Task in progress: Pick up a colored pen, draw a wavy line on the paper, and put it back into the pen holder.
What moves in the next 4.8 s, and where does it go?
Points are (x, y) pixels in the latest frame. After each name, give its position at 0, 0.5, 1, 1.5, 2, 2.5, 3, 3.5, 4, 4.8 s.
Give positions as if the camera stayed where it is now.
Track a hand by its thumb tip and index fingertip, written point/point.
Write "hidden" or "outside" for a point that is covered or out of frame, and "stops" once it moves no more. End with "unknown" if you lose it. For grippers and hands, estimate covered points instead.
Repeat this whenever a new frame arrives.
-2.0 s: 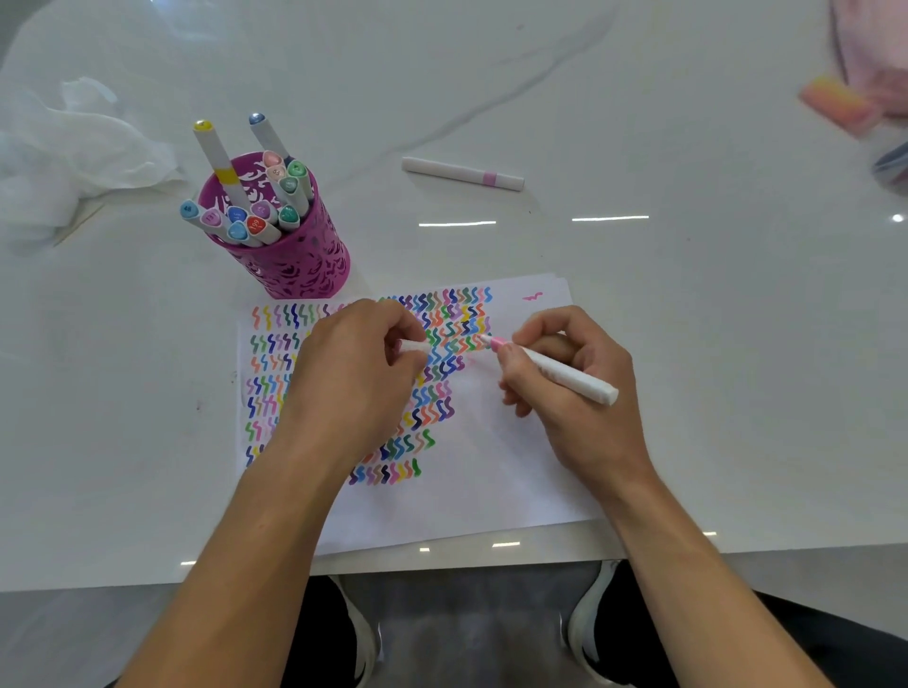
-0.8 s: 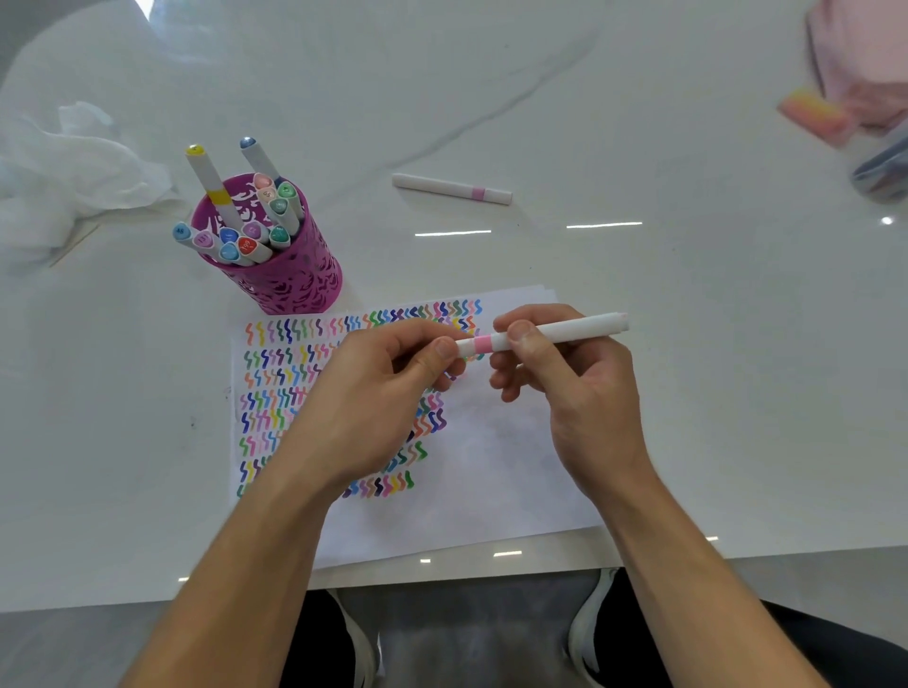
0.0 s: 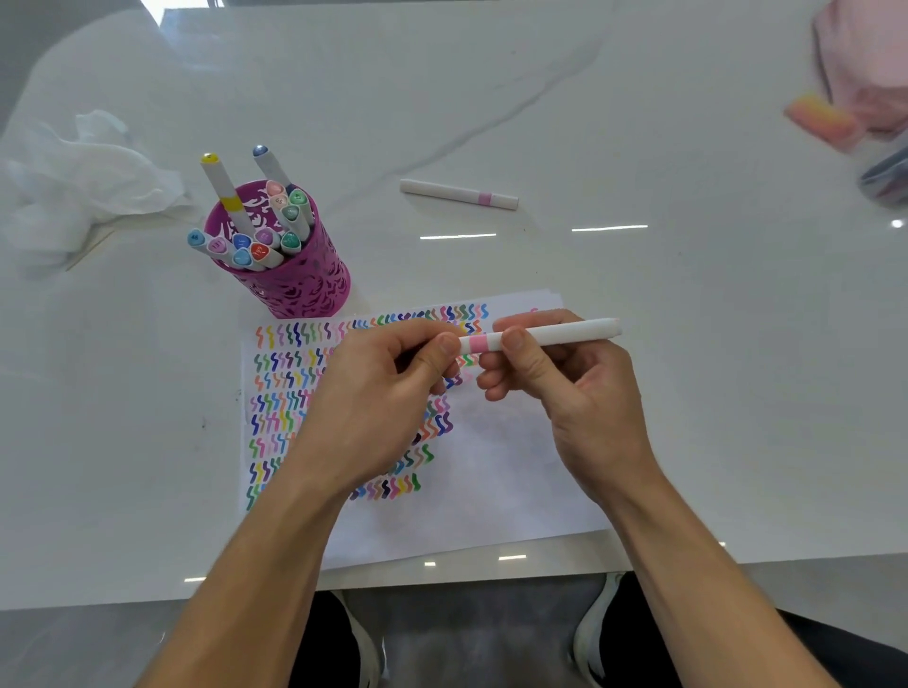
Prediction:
white marker with pink band: (536, 336) (312, 209) (193, 205) (224, 222) (248, 235) (268, 246) stops
white marker with lilac-pink band: (458, 194) (458, 194) (458, 194) (458, 194) (458, 194) (458, 194) (460, 227) (442, 288) (478, 363) (516, 393)
pink marker's white cap: (463, 345) (219, 218) (115, 223) (178, 231) (226, 236) (263, 241) stops
lilac-pink marker's white cap: (505, 203) (505, 203) (505, 203) (505, 203) (505, 203) (505, 203) (491, 227) (472, 264) (479, 297) hidden
left hand: (450, 333)/(475, 332) (205, 197)/(206, 185) (91, 229)/(103, 203) (257, 229)/(243, 186) (322, 248)/(323, 201) (442, 247)/(458, 205) (448, 223)/(451, 211) (432, 286)/(439, 272) (457, 322)/(484, 306) (487, 368)/(495, 397)
right hand: (516, 330)/(496, 327) (512, 330)/(509, 313) (523, 323)/(542, 289) (523, 327)/(535, 294) (524, 328)/(524, 306) (521, 310)/(520, 290) (509, 315)/(507, 297) (485, 328)/(476, 320) (481, 333)/(455, 339) (484, 387)/(497, 404)

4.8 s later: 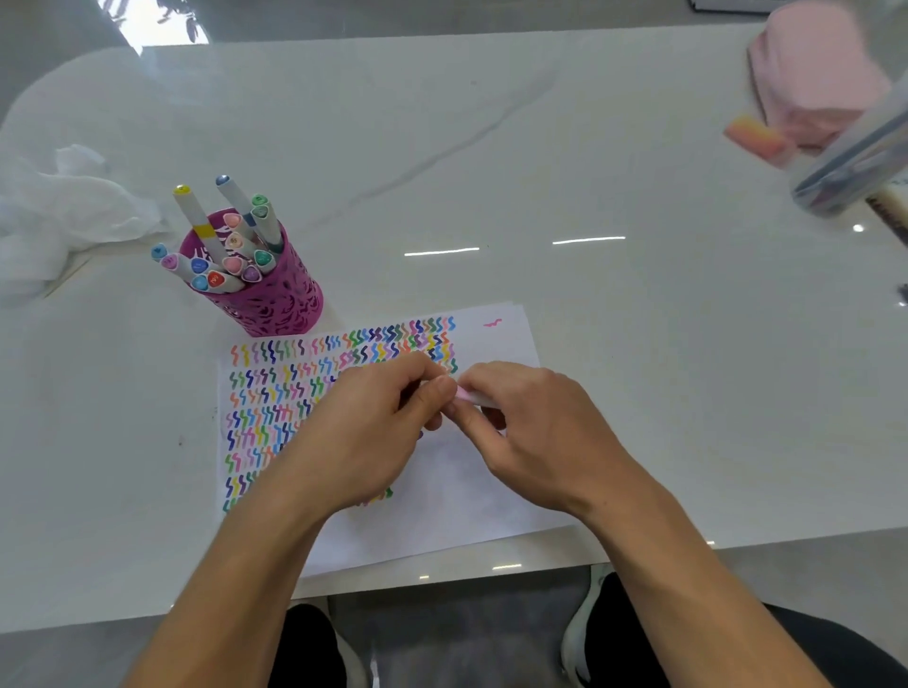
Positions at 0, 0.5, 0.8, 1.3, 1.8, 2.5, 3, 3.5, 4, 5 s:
white marker with lilac-pink band: (477, 399) (484, 406) (483, 407) (490, 401) (495, 374) (500, 402) (494, 403) (493, 405) (495, 409) (506, 339)
lilac-pink marker's white cap: hidden hidden hidden (436, 372) (382, 375) (391, 390) (389, 387) (387, 386) (386, 385) (388, 343)
left hand: (449, 376)/(457, 403) (446, 371)/(445, 410) (446, 368)/(444, 410) (430, 356)/(442, 380) (384, 372)/(396, 359) (389, 381)/(401, 377) (390, 378)/(402, 375) (382, 374)/(400, 375) (378, 375)/(400, 375) (380, 347)/(400, 333)
right hand: (447, 394)/(461, 410) (447, 395)/(465, 408) (447, 395)/(469, 417) (452, 385)/(470, 395) (503, 373)/(476, 377) (459, 386)/(479, 387) (453, 383)/(477, 391) (449, 393)/(472, 397) (454, 400)/(479, 403) (459, 334)/(448, 329)

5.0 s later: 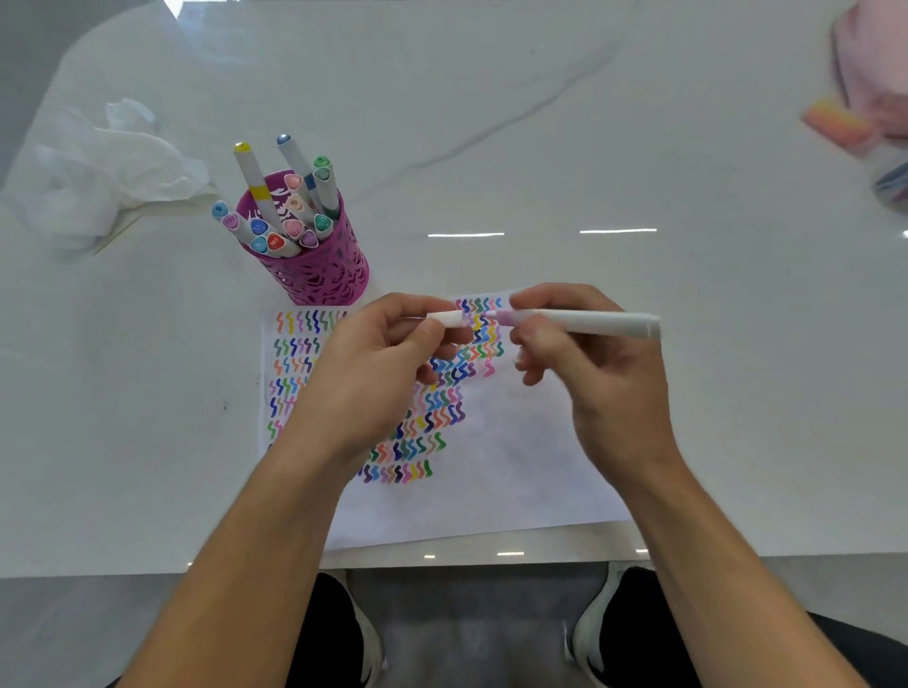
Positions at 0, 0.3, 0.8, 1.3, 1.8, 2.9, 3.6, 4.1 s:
white marker with lilac-pink band: (579, 322) (599, 308) (600, 307) (566, 304) (568, 311) (378, 235) (237, 187) (232, 180)
lilac-pink marker's white cap: (445, 319) (465, 320) (476, 320) (482, 328) (487, 327) (316, 210) (226, 176) (224, 164)
left hand: (434, 324)/(456, 310) (448, 322)/(478, 313) (452, 320)/(485, 313) (461, 320)/(487, 342) (463, 318)/(496, 330) (351, 224)/(340, 213) (212, 179)/(198, 131) (269, 209)/(274, 186)
right hand: (524, 314)/(513, 308) (557, 299)/(532, 296) (555, 301)/(564, 304) (536, 303)/(539, 317) (536, 312)/(537, 317) (514, 319)/(518, 310) (516, 329)/(515, 316) (511, 333)/(509, 322)

